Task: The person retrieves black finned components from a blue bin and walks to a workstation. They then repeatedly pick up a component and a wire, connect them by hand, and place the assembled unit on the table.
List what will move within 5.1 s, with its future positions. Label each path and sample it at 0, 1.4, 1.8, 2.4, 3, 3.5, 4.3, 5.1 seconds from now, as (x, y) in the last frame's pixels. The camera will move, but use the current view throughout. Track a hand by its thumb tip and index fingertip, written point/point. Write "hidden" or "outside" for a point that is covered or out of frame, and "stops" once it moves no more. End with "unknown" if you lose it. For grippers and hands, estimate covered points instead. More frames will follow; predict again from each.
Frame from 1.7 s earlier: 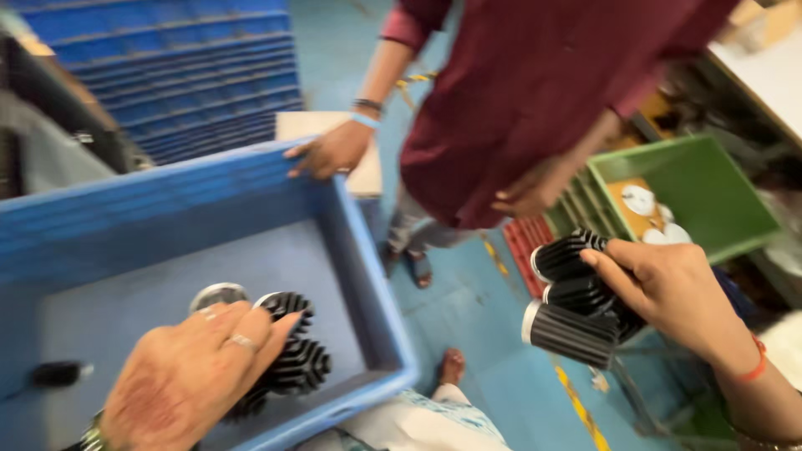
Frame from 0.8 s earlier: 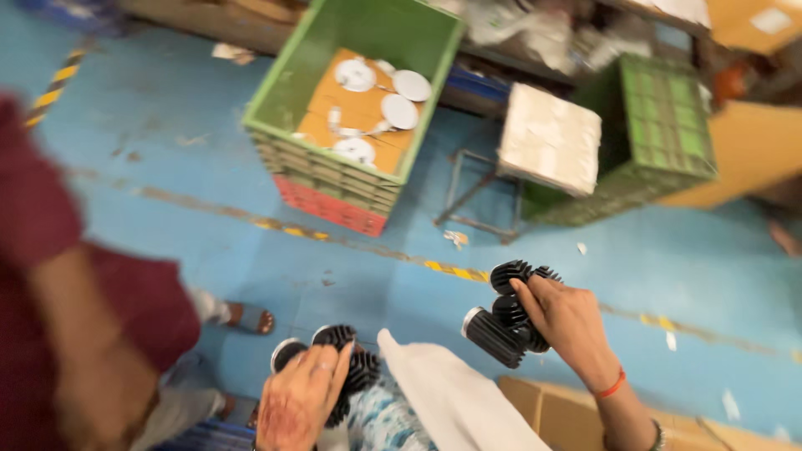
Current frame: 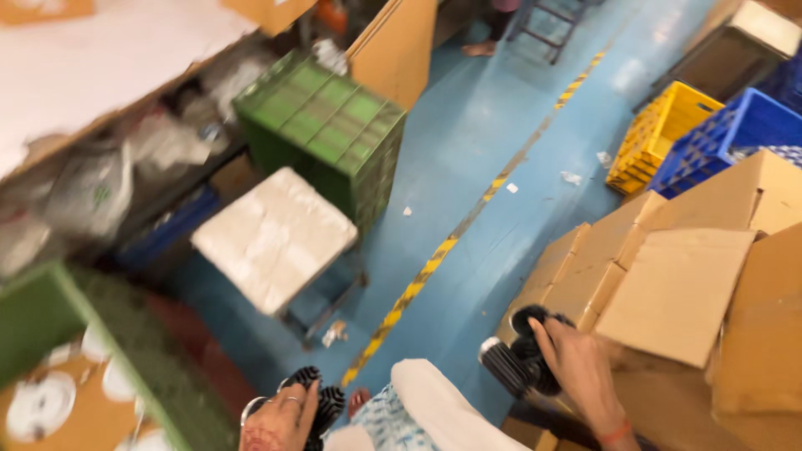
bunch of black finned components: (301, 403) outside outside outside outside outside stops
bunch of black finned components: (524, 353) hidden hidden outside outside outside outside outside
left hand: (305, 404)/(309, 385) outside outside outside outside outside outside outside

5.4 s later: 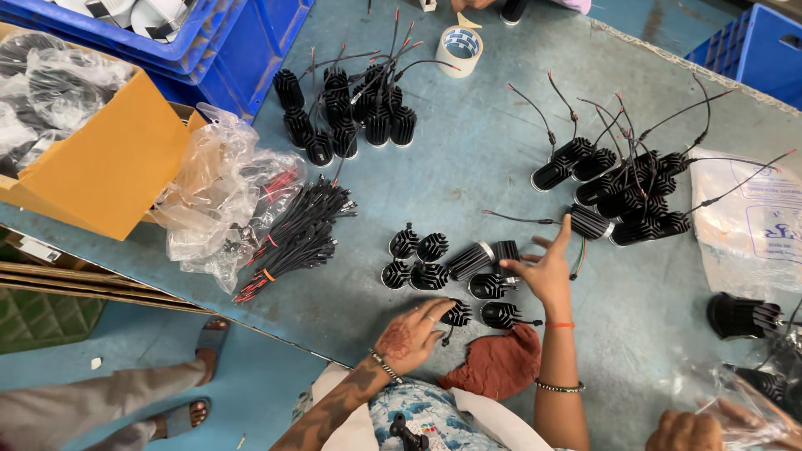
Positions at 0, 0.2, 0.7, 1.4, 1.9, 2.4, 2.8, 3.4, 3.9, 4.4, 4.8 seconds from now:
black finned component: hidden hidden hidden (388, 276) (388, 276) (369, 263) (370, 281) (349, 267) (351, 263) (380, 278) (377, 282)
left hand: (439, 334)/(450, 303) (420, 338)/(428, 324) (377, 345)/(385, 329) (355, 275)/(380, 260) (332, 298)/(335, 286) (300, 238)/(298, 230) (302, 241)/(299, 227) (312, 193)/(313, 186) (341, 235)/(349, 241) (365, 267)/(385, 233) (361, 266)/(380, 244)
right hand: (503, 262)/(566, 220) (499, 266)/(547, 223) (517, 279)/(531, 240) (551, 266)/(559, 241) (432, 282)/(436, 257) (372, 291)/(389, 251) (364, 297)/(389, 266) (365, 263)/(377, 242) (340, 303)/(327, 280) (362, 283)/(396, 268) (366, 293)/(392, 271)

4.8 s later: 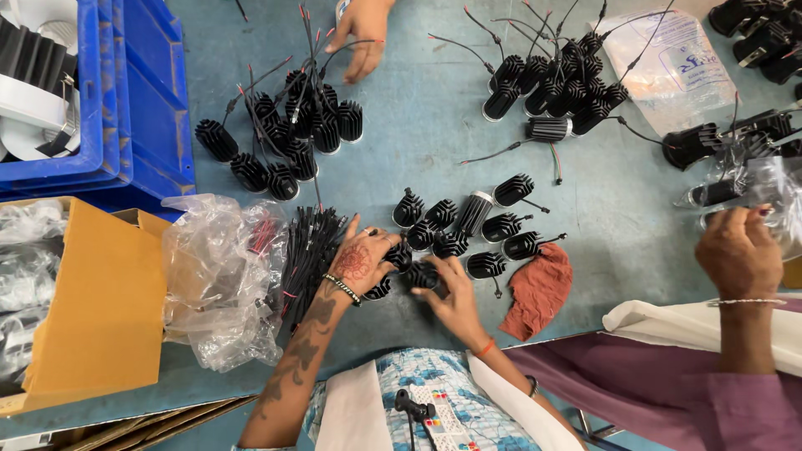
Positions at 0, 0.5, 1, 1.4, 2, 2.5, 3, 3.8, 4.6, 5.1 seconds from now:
black finned component: (421, 276) (443, 293) (456, 288) (456, 288) (455, 290) (440, 298) (434, 299) hidden (447, 314) (383, 177)
black wire with red tip: hidden hidden (486, 324) (465, 309) (498, 288) (487, 286) (474, 297) (466, 311) (477, 306) (471, 237)
left hand: (391, 269)/(397, 240) (398, 283)/(400, 249) (463, 341)/(470, 312) (449, 314)/(456, 267) (459, 276)/(459, 270) (448, 291)/(461, 274) (455, 302)/(456, 293) (453, 313)/(457, 306) (437, 325)/(438, 293) (387, 187)/(384, 159)
right hand: (416, 290)/(428, 258) (436, 310)/(453, 280) (527, 298)/(516, 286) (489, 317)/(498, 298) (495, 300)/(499, 288) (484, 294)/(488, 280) (480, 300)/(478, 289) (471, 314)/(470, 306) (482, 310)/(479, 299) (506, 270)/(504, 255)

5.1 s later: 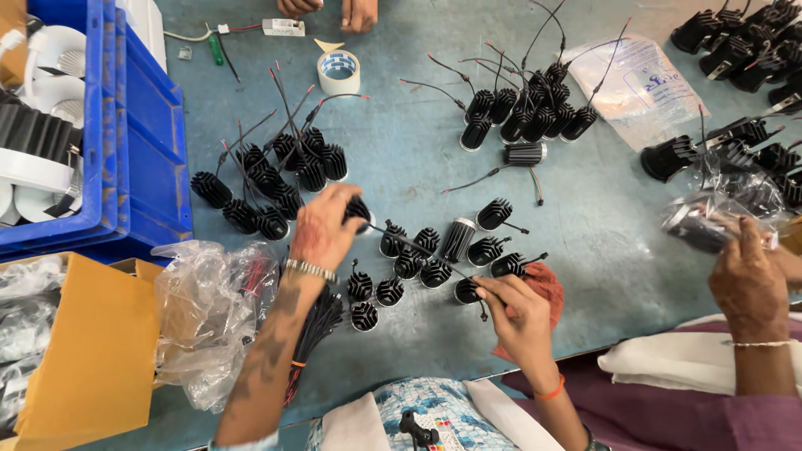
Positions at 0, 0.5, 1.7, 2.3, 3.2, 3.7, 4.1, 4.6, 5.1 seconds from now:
black finned component: (357, 213) hidden (321, 196) stops
black finned component: (363, 316) (363, 316) (368, 327) (363, 333) (392, 339) (413, 342) (410, 336) (411, 343) (410, 344)
black wire with red tip: (445, 263) (365, 149) stops
black wire with red tip: hidden hidden hidden hidden hidden (517, 300) (449, 328) (446, 324) (423, 328)
left hand: (363, 222)/(357, 196) (338, 196)/(320, 185) (323, 307)/(316, 299) (356, 331)/(352, 321) (399, 357)/(393, 312) (419, 355)/(424, 324) (416, 346)/(418, 317) (401, 341)/(397, 322) (403, 336)/(404, 325)
right hand: (479, 292)/(477, 278) (488, 306)/(486, 295) (375, 322)/(377, 316) (357, 333)/(356, 317) (404, 309)/(401, 301) (507, 298)/(509, 281) (448, 336)/(446, 322) (437, 329)/(438, 317) (426, 332)/(424, 321)

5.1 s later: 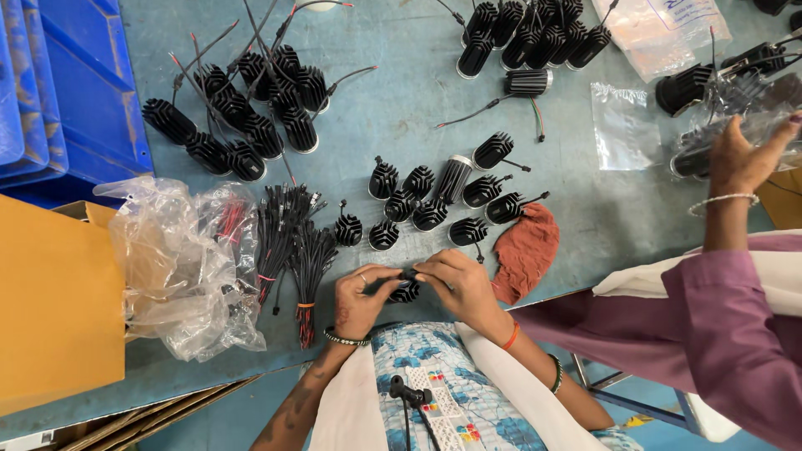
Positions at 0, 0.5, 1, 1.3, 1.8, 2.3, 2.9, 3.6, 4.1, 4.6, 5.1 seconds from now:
black finned component: (402, 289) (404, 290) (409, 290) (408, 293) (409, 294) (409, 295) (404, 291) (340, 130) (346, 139) (346, 150) (346, 150)
black wire with red tip: (419, 274) (420, 278) (423, 277) (433, 279) (427, 280) (427, 284) (426, 280) (395, 158) (376, 83) (377, 92) (377, 92)
left hand: (396, 282)/(397, 272) (405, 285)/(405, 273) (408, 286)/(407, 282) (411, 287)/(414, 279) (413, 292)/(417, 282) (413, 291)/(416, 283) (418, 310)/(416, 266) (358, 142)/(339, 107) (359, 155)/(345, 115) (314, 108)/(329, 80) (320, 34)/(320, 16)
right hand: (421, 278)/(419, 267) (423, 287)/(420, 273) (428, 287)/(424, 275) (431, 286)/(430, 275) (436, 288)/(433, 279) (436, 288)/(433, 282) (433, 290)/(430, 280) (504, 266)/(513, 245) (492, 264)/(496, 245) (482, 262)/(483, 244) (498, 248)/(499, 239)

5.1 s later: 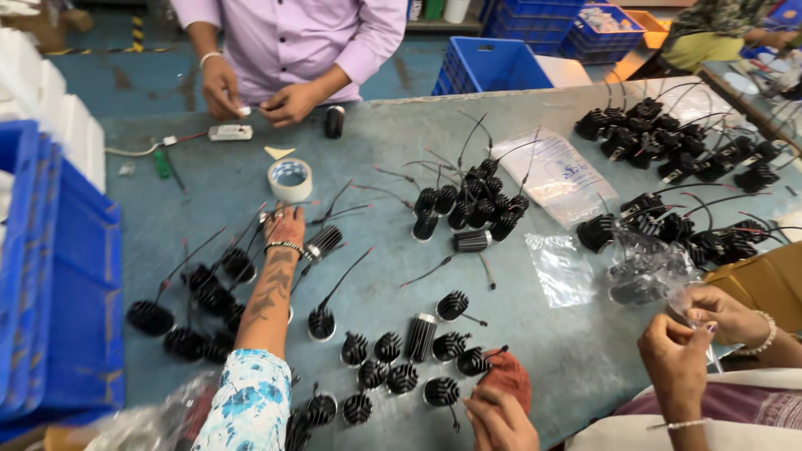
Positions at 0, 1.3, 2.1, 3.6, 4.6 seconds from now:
black finned component: (283, 220) (271, 233) stops
black wire with red tip: hidden hidden hidden (279, 381) (372, 449)
left hand: (298, 219)/(298, 206) (304, 282)/(295, 266) outside (304, 425)/(249, 409) outside/(363, 440)
right hand: (472, 410)/(470, 402) (512, 255)/(514, 235) (589, 312)/(587, 313) (301, 355)/(297, 350) outside/(375, 450)

